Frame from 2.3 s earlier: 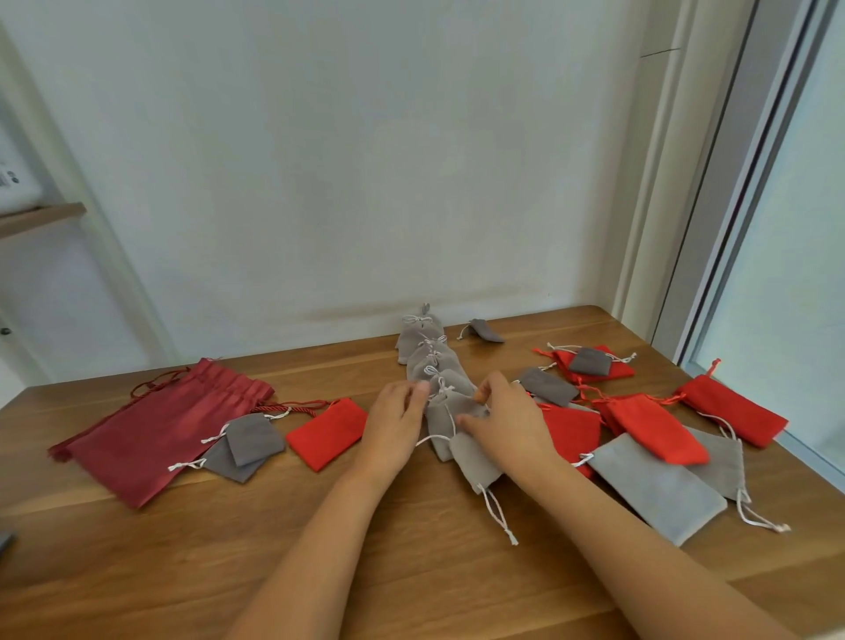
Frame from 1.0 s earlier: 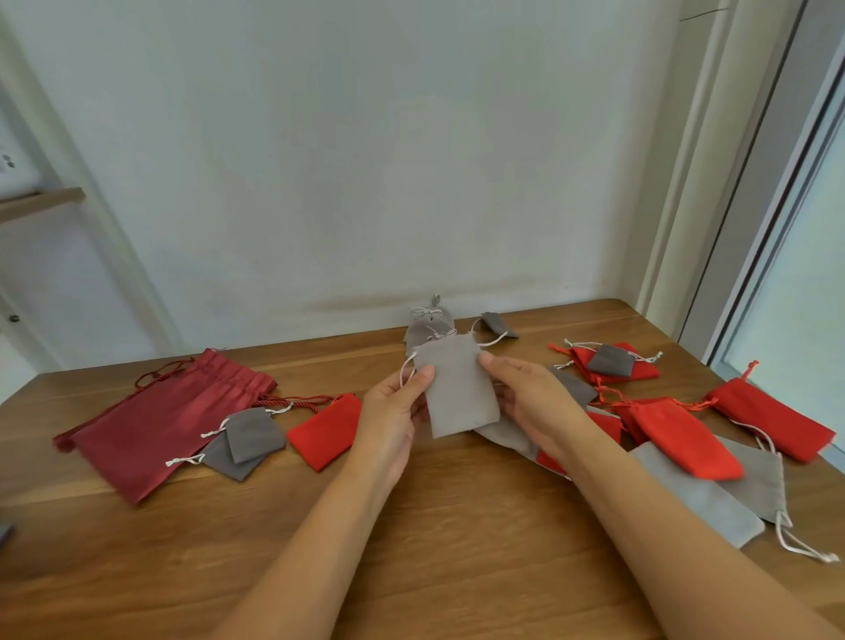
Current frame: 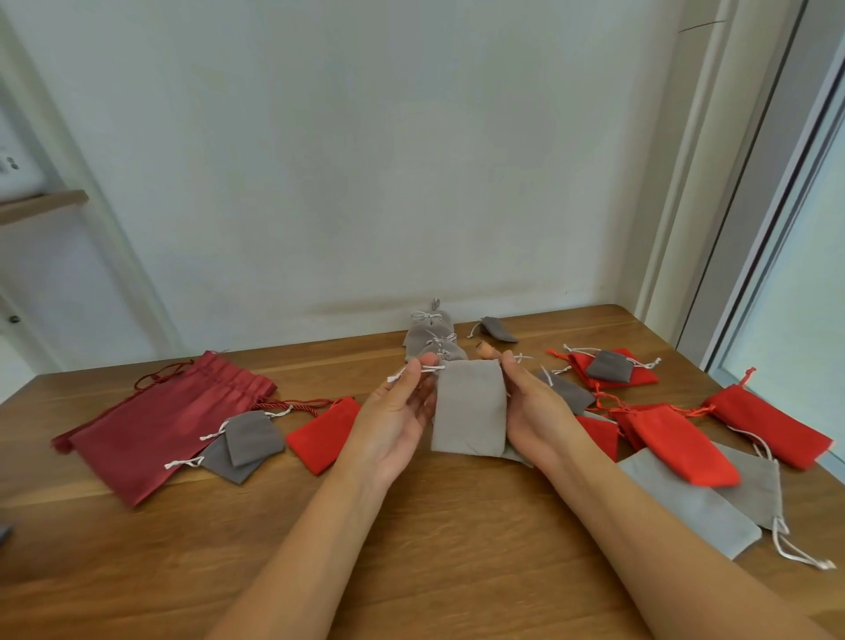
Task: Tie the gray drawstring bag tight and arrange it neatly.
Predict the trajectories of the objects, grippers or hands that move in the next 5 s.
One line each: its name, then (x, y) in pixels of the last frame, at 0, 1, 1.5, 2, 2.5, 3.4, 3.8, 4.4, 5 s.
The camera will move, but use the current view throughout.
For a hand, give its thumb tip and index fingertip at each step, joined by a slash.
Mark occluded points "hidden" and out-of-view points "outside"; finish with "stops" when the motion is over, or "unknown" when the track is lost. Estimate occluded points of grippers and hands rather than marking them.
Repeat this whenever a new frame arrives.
light gray drawstring bag: (469, 408) (452, 425) (451, 447) (446, 445) (449, 451) (440, 429) (436, 433) (443, 422) (438, 404)
left hand: (420, 360)/(438, 356) (436, 365)/(453, 386) (460, 418)/(458, 439) (449, 402)/(468, 426) (462, 412)/(482, 436) (444, 413)/(444, 399) (426, 398)/(435, 387) (434, 389)/(436, 384) (403, 357)/(408, 367)
right hand: (500, 351)/(477, 351) (471, 375)/(453, 396) (459, 382)/(428, 383) (449, 397)/(430, 409) (449, 396)/(442, 409) (451, 392)/(445, 397) (448, 402)/(439, 402) (456, 389)/(447, 399) (469, 384)/(472, 396)

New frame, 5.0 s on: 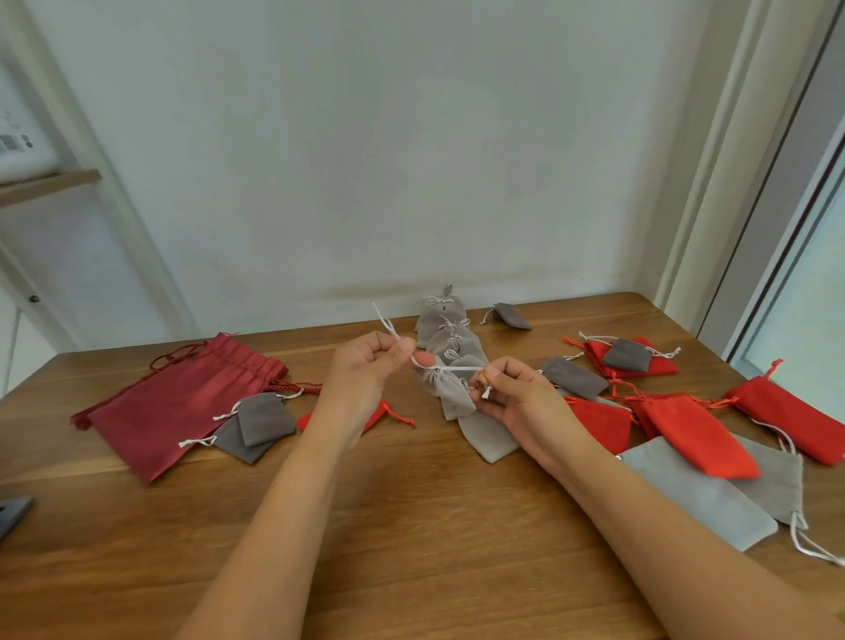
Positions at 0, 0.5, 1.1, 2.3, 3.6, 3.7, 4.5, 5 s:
light gray drawstring bag: (450, 389) (451, 429) (444, 424) (465, 412) (470, 423) (463, 421) (470, 422) (460, 428)
left hand: (415, 341)/(420, 352) (447, 408)/(443, 436) (443, 377)/(443, 405) (452, 397)/(447, 385) (461, 401)/(461, 397) (460, 397)/(463, 391) (457, 387)/(459, 380) (454, 390)/(453, 383)
right hand: (481, 370)/(485, 382) (462, 382)/(453, 389) (448, 402)/(443, 396) (456, 391)/(462, 387) (458, 395)/(449, 392) (460, 395)/(450, 393) (466, 391)/(453, 389) (449, 409)/(452, 399)

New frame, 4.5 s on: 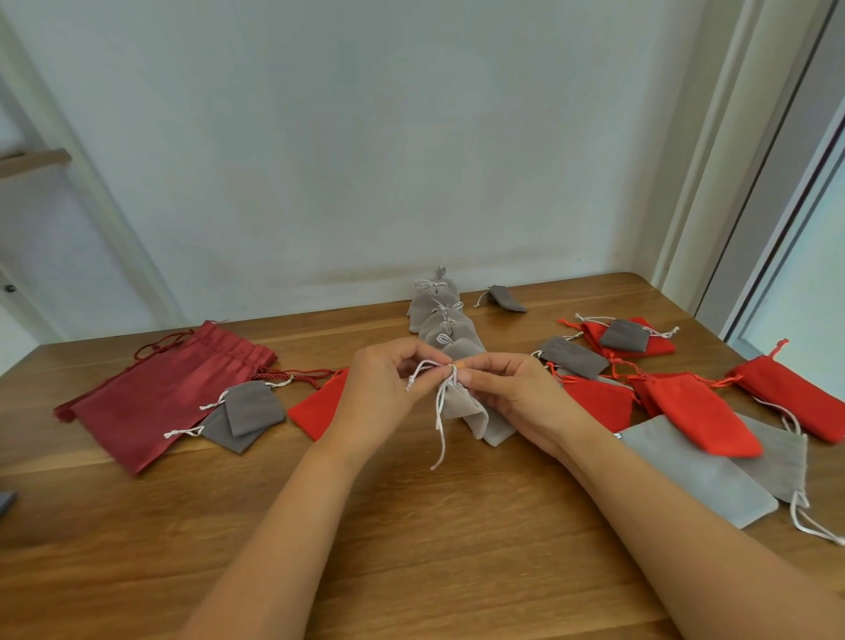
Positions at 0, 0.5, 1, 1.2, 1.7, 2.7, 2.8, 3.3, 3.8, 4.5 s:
left hand: (449, 372)/(451, 364) (446, 375)/(445, 367) (447, 375)/(451, 364) (450, 384)/(448, 381) (452, 379)/(450, 381) (447, 385)/(444, 382) (448, 384)/(445, 381) (456, 368)/(451, 367) (452, 372)/(450, 369) (448, 379)/(443, 385)
right hand: (458, 375)/(446, 373) (442, 394)/(445, 384) (445, 382)/(450, 383) (448, 387)/(453, 384) (450, 383)/(453, 387) (450, 386)/(453, 388) (452, 385)/(454, 387) (458, 369)/(464, 356) (460, 377)/(456, 371) (474, 376)/(474, 376)

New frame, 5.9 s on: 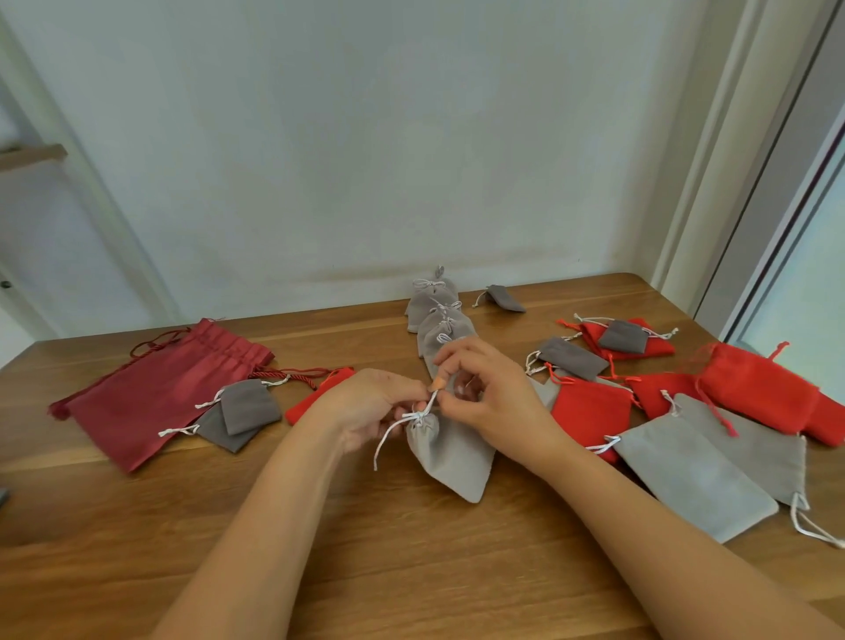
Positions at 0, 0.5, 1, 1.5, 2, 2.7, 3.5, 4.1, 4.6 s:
light gray drawstring bag: (452, 453) (481, 429) (484, 425) (480, 406) (478, 406) (466, 396) (479, 384) (480, 407) (484, 419)
left hand: (431, 403)/(430, 409) (446, 407)/(451, 406) (458, 389)/(458, 393) (448, 359)/(454, 365) (448, 354)/(451, 353) (442, 364)/(440, 367) (441, 381)/(431, 378) (455, 377)/(458, 365) (455, 382)/(462, 376)
right hand: (435, 398)/(435, 391) (446, 390)/(442, 383) (448, 377)/(445, 370) (451, 365)/(450, 354) (447, 356)/(451, 361) (441, 365)/(448, 375) (430, 390)/(440, 392) (446, 374)/(449, 384) (449, 379)/(453, 388)

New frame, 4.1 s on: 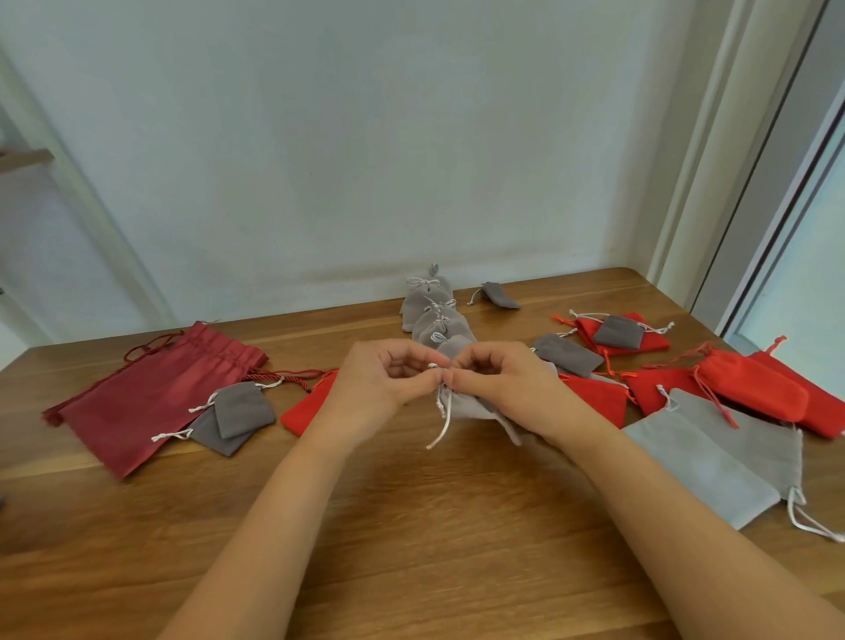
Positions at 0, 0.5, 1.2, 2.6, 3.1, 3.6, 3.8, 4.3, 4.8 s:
light gray drawstring bag: (473, 406) (478, 418) (486, 423) (463, 432) (464, 402) (442, 376) (394, 349) (386, 319) (394, 303)
left hand: (447, 377)/(450, 364) (448, 381)/(454, 375) (447, 360)/(457, 351) (458, 371)/(460, 370) (458, 367)/(459, 362) (433, 363)/(436, 362) (382, 341)/(387, 331) (370, 327)/(384, 305) (380, 316)/(391, 294)
right hand: (438, 373)/(442, 384) (442, 378)/(446, 388) (455, 366)/(486, 350) (465, 378)/(492, 362) (472, 368)/(497, 362) (483, 335)/(485, 325) (465, 356)/(478, 325) (442, 370)/(453, 355) (508, 390)/(488, 372)

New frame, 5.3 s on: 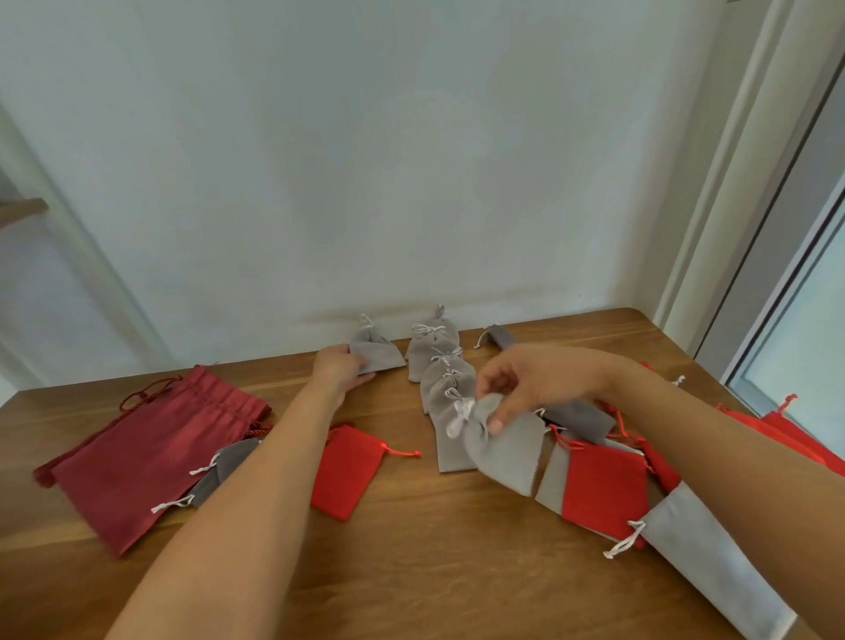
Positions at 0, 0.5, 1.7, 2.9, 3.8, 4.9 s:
light gray drawstring bag: (504, 445) (369, 365) (375, 381) stops
larger light gray drawstring bag: (720, 561) (720, 561) (720, 561) (655, 504) (471, 433) (471, 480)
small red drawstring bag: (346, 471) (346, 471) (345, 479) (399, 485) stops
left hand: (365, 365)/(361, 355) (326, 347)/(337, 361) (343, 456)/(361, 443) (568, 422)/(599, 466) (400, 365)/(414, 415) (444, 408)/(459, 416)
right hand: (487, 434)/(481, 420) (376, 347)/(388, 353) (520, 422)/(518, 409) (632, 467)/(640, 448) (493, 355)/(531, 387) (498, 376)/(483, 397)

